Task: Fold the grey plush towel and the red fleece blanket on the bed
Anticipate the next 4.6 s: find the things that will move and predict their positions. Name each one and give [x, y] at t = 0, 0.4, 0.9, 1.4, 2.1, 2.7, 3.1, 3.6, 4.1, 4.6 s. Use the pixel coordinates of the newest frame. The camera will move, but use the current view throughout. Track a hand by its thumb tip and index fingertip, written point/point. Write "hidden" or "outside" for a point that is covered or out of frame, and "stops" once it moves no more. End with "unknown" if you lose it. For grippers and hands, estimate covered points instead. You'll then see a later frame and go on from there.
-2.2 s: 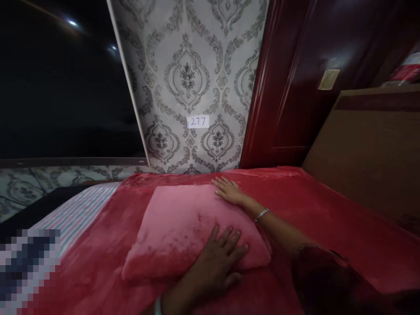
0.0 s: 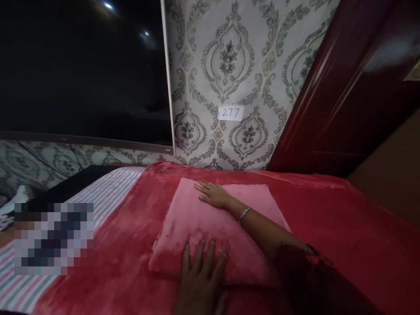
folded pink-red fleece blanket: [222, 231] [222, 230] [223, 232] [221, 231] [222, 229] [220, 227] [217, 227] [214, 226] [224, 230] [222, 225]
left hand: [217, 284]/[225, 254] [215, 284]/[226, 254] [185, 270]/[193, 246] [185, 269]/[193, 247] [185, 265]/[192, 244] [259, 285]/[273, 258] [258, 282]/[280, 261] [258, 283]/[280, 261] [263, 275]/[278, 261] [248, 219]/[254, 209]
right hand: [198, 198]/[194, 187] [198, 197]/[195, 186] [178, 231]/[169, 217] [179, 198]/[176, 189] [194, 209]/[189, 195] [248, 217]/[240, 202] [249, 205]/[245, 192] [252, 190]/[251, 183] [247, 241]/[236, 223] [243, 250]/[231, 229]

